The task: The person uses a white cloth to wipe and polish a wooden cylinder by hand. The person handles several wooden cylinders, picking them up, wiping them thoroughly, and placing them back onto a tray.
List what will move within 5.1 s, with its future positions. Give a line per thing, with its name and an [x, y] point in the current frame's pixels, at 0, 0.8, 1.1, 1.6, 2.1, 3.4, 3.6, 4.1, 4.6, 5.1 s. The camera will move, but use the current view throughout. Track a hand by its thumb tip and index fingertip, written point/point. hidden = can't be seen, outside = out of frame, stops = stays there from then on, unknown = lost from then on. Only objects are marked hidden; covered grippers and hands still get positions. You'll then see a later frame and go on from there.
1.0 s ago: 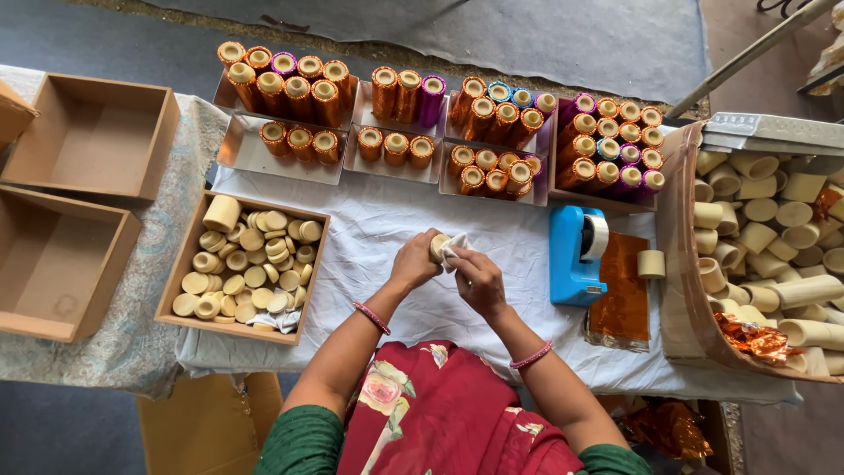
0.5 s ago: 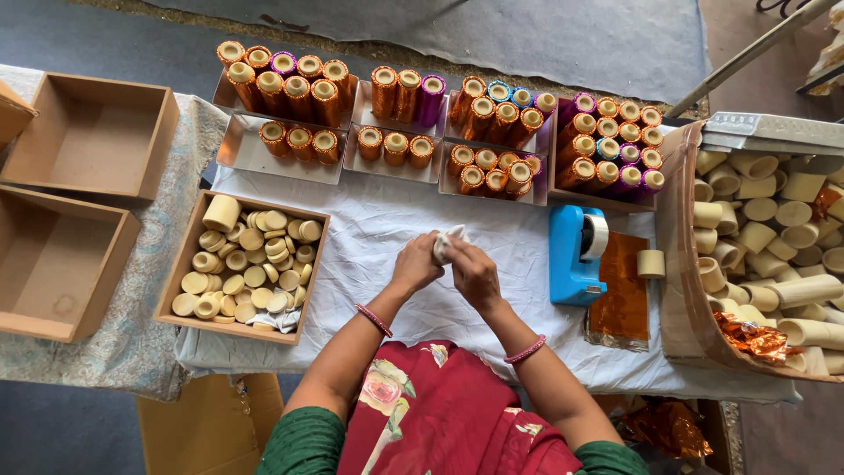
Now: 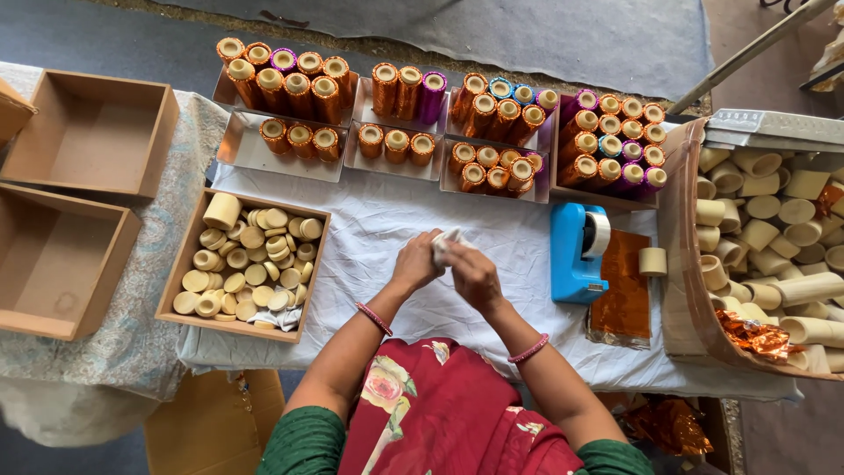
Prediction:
pale wooden cylinder: [437, 247] [438, 244] [438, 247] [440, 245] [429, 237] [421, 237] [432, 243] [433, 249] [438, 267] [445, 253]
white wiping cloth: [447, 244] [451, 236] [456, 243] [452, 237] [457, 239] [467, 253] [464, 238] [461, 239] [449, 303] [452, 289]
left hand: [444, 263]/[442, 239] [441, 265]/[441, 235] [443, 263]/[442, 239] [444, 262]/[442, 237] [427, 223]/[424, 226] [426, 229]/[410, 221] [432, 232]/[425, 238] [425, 230]/[424, 241] [434, 238]/[433, 241] [435, 236]/[439, 224]
right hand: [451, 261]/[443, 256] [453, 255]/[444, 247] [459, 260]/[451, 254] [458, 256]/[450, 250] [459, 251]/[459, 238] [460, 256]/[462, 244] [438, 265]/[451, 234] [440, 266]/[433, 239] [433, 285]/[435, 269] [441, 268]/[439, 242]

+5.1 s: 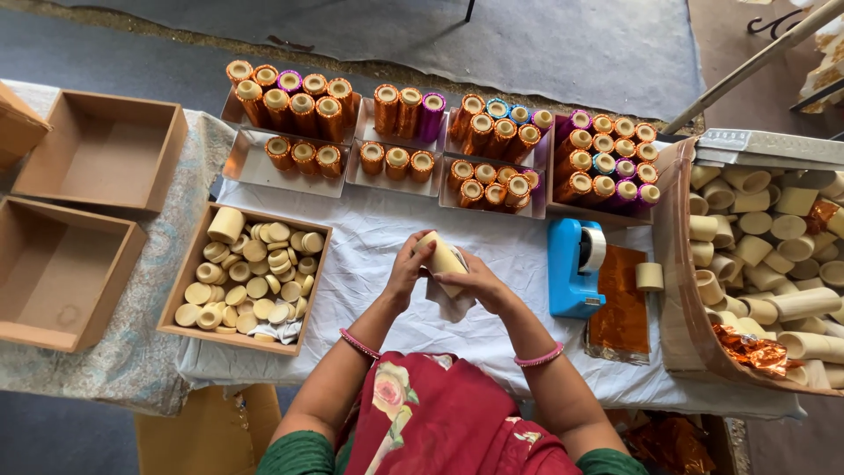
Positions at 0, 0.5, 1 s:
pale wooden cylinder: [443, 263] [428, 252] [423, 254]
white wiping cloth: [450, 298] [430, 246] [424, 258]
left hand: [434, 245]/[437, 235] [408, 235]/[436, 235] [415, 237]/[439, 238]
right hand: [439, 277]/[437, 252] [420, 277]/[421, 239] [413, 292]/[416, 250]

